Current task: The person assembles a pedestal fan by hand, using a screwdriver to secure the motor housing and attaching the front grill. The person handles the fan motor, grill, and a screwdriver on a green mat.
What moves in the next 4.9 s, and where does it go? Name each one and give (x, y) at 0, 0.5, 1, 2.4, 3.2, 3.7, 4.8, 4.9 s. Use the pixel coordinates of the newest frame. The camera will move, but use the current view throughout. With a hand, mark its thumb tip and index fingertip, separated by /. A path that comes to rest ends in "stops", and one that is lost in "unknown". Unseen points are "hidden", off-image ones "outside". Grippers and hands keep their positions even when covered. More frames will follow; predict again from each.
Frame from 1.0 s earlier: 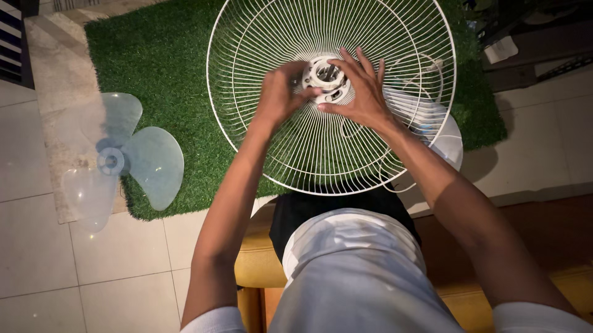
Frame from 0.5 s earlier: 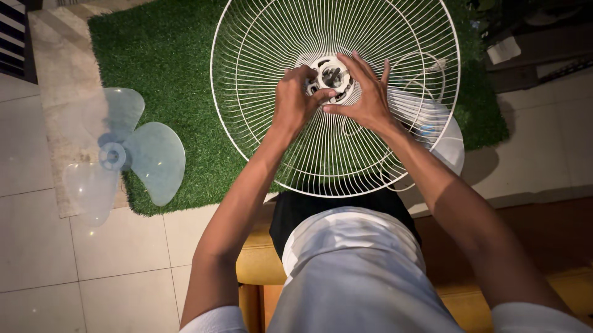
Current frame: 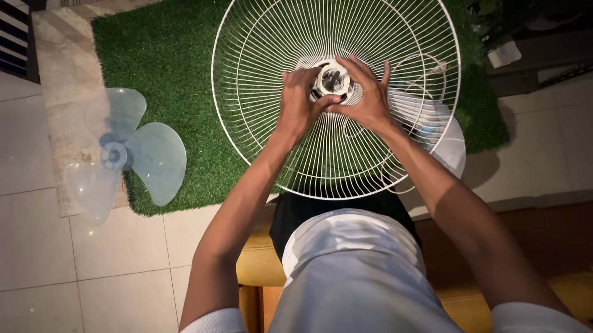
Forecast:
left hand: (339, 100)/(319, 69) (330, 98)/(320, 69) (325, 96)/(311, 60) (310, 77)/(303, 61) (319, 82)/(311, 65) (308, 75)/(298, 62) (325, 102)/(327, 67) (319, 106)/(329, 65)
right hand: (326, 115)/(340, 60) (327, 118)/(340, 61) (329, 113)/(350, 64) (330, 112)/(341, 63) (331, 106)/(349, 43) (325, 109)/(345, 47) (323, 108)/(343, 52) (321, 109)/(345, 55)

